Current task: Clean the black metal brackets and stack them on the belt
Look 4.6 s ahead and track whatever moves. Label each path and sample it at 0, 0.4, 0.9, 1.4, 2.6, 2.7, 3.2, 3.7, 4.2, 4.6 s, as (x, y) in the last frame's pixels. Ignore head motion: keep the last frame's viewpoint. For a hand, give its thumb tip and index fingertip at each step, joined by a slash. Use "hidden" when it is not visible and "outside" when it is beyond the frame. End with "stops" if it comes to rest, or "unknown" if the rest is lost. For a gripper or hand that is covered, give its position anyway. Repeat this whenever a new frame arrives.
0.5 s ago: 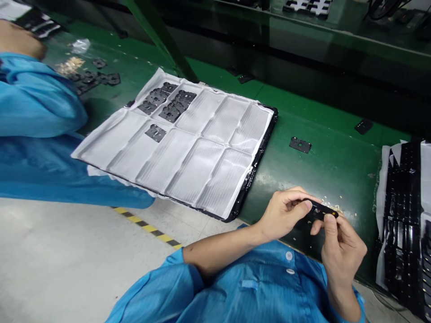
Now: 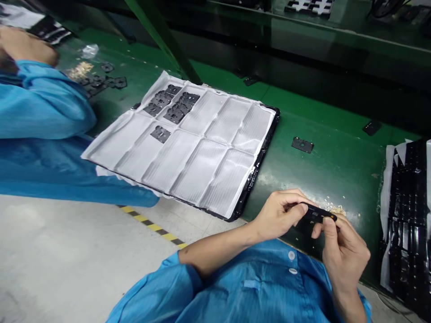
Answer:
black metal bracket: (317, 214) (315, 212) (319, 216) (316, 216) (319, 220) (319, 219) (316, 220) (313, 221) (301, 176) (300, 144)
left hand: (310, 208)/(318, 215) (308, 204)/(315, 213) (315, 207)/(319, 216) (313, 208)/(316, 218) (315, 216)/(320, 223) (317, 215)/(320, 219) (314, 210)/(311, 216) (306, 212)/(308, 217) (294, 172)/(296, 169) (293, 141)/(295, 138)
right hand: (326, 219)/(318, 238) (322, 218)/(316, 213) (330, 216)/(321, 215) (329, 216)/(320, 215) (331, 214)/(321, 219) (331, 213)/(321, 219) (328, 217)/(321, 217) (325, 218)/(318, 220) (315, 213)/(314, 203) (315, 215)/(308, 218)

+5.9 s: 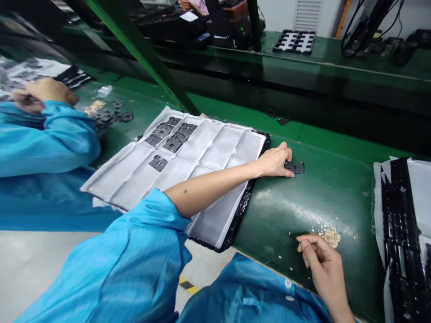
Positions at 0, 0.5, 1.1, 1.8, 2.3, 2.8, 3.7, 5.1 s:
black metal bracket: hidden hidden (317, 177) (315, 250) (316, 248) (311, 241) (311, 244) (314, 241)
left hand: (292, 176)/(288, 161) (297, 128)/(285, 125) (314, 172)/(312, 176) (316, 253)/(304, 261) (309, 251)/(305, 257) (306, 241)/(298, 252) (298, 231)/(293, 245) (307, 234)/(313, 241)
right hand: (303, 241)/(297, 243) (309, 232)/(291, 236) (331, 233)/(317, 218) (330, 259)/(322, 249) (325, 246)/(314, 246) (322, 246)/(311, 240) (317, 249)/(310, 247) (321, 246)/(314, 246)

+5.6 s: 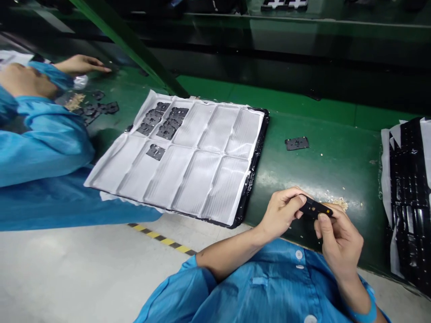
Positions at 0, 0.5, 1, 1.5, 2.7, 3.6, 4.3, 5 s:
black metal bracket: (315, 208) (319, 213) (317, 214) (316, 215) (316, 218) (313, 214) outside outside
left hand: (306, 197)/(310, 207) (314, 203)/(316, 213) (312, 207)/(316, 215) (314, 208)/(314, 216) (313, 211)/(316, 219) (312, 209)/(304, 209) outside outside
right hand: (321, 216)/(316, 211) (329, 212)/(322, 209) (327, 209)/(318, 209) (326, 211)/(316, 208) (327, 211)/(317, 214) (326, 219)/(317, 214) (320, 233)/(314, 224) (311, 231)/(305, 225)

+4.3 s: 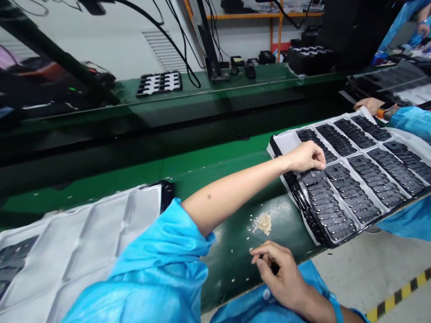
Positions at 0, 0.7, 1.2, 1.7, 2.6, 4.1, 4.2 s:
left hand: (323, 169)/(321, 168) (308, 177)/(311, 180) (306, 183)/(305, 184) (305, 181)/(304, 185) (302, 180)/(303, 184) (304, 179)/(298, 184) (304, 179)/(299, 183)
right hand: (258, 263)/(248, 260) (252, 267)/(245, 265) (254, 266)/(245, 266) (255, 267)/(246, 266) stops

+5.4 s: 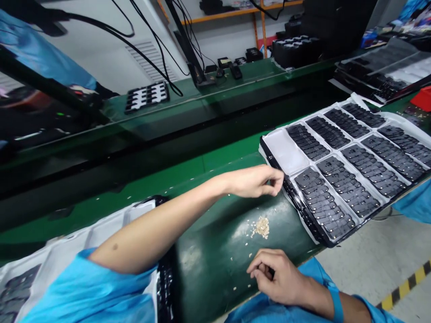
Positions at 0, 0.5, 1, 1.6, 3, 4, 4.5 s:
black metal bracket: (306, 177) (306, 177) (307, 175) (275, 160) (247, 179) (280, 172) (302, 174)
left hand: (275, 192)/(275, 195) (299, 180)/(313, 170) (300, 177)/(312, 170) (290, 152)/(288, 151) (260, 170)/(260, 172) (272, 174)/(291, 174) (310, 165)/(308, 163)
right hand: (255, 277)/(248, 279) (257, 276)/(247, 278) (257, 277)/(246, 279) (321, 198)/(306, 196) (301, 177)/(302, 180) (308, 173)/(311, 178) (272, 265)/(261, 273)

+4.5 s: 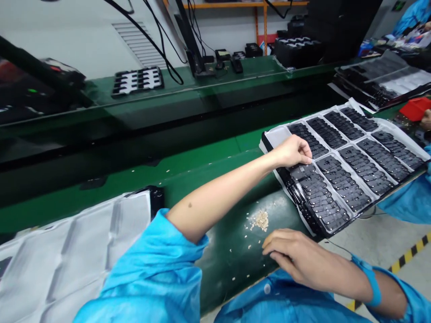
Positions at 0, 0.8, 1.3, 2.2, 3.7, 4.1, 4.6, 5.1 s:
black metal bracket: hidden (202, 195) (202, 195) (202, 195) (243, 217) (248, 227) (245, 224) (245, 222)
black metal bracket: (302, 170) (309, 180) hidden hidden hidden hidden hidden hidden
left hand: (309, 162)/(308, 160) (313, 182)/(306, 176) (307, 172)/(307, 175) (236, 170)/(238, 168) (234, 225)/(227, 238) (233, 236)/(232, 248) (230, 232)/(225, 246) (229, 227)/(223, 240)
right hand: (272, 254)/(262, 262) (264, 267)/(253, 274) (260, 277)/(249, 283) (257, 274)/(253, 286) (239, 224)/(243, 232) (250, 232)/(250, 240) (250, 224)/(248, 226) (248, 224)/(247, 228)

